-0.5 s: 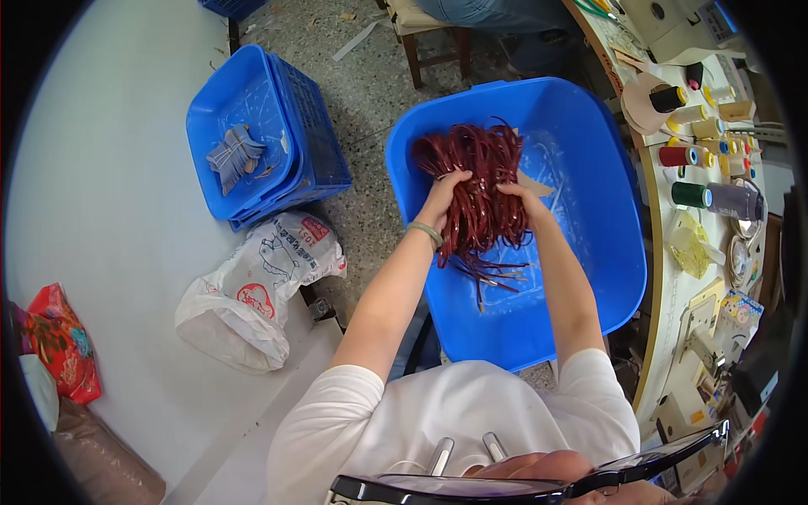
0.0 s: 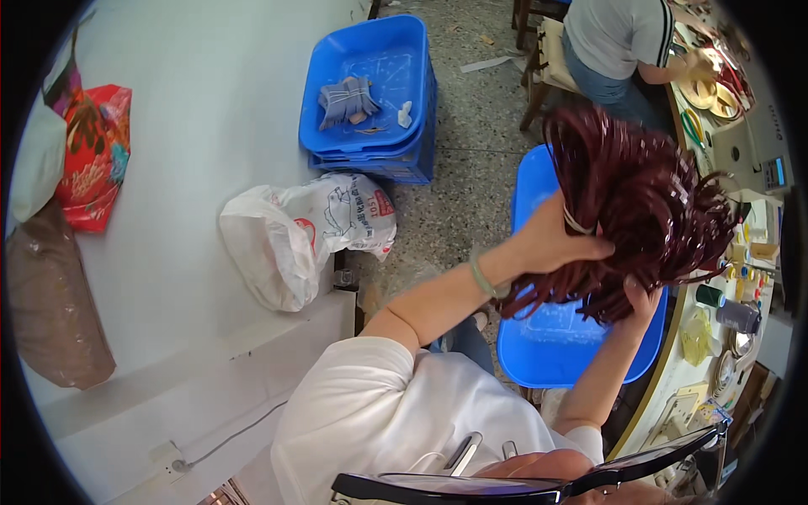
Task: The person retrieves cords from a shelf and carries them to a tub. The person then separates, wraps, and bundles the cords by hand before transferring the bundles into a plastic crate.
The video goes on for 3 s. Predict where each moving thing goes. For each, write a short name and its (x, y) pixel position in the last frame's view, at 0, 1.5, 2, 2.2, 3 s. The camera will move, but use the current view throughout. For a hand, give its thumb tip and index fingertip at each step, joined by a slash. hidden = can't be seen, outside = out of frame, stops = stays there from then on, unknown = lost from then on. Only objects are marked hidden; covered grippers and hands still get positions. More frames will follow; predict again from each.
bundled dark red cords: (631, 212) (342, 112) (344, 115) (341, 106) (368, 109)
left hand: (611, 255)/(609, 185) (349, 131)/(357, 130) (348, 133)/(356, 151) (354, 132)/(354, 143) (397, 163)/(385, 155)
right hand: (628, 280)/(644, 241) (360, 113)/(356, 116) (356, 121)/(354, 107) (351, 115)/(351, 98) (427, 332)/(430, 335)

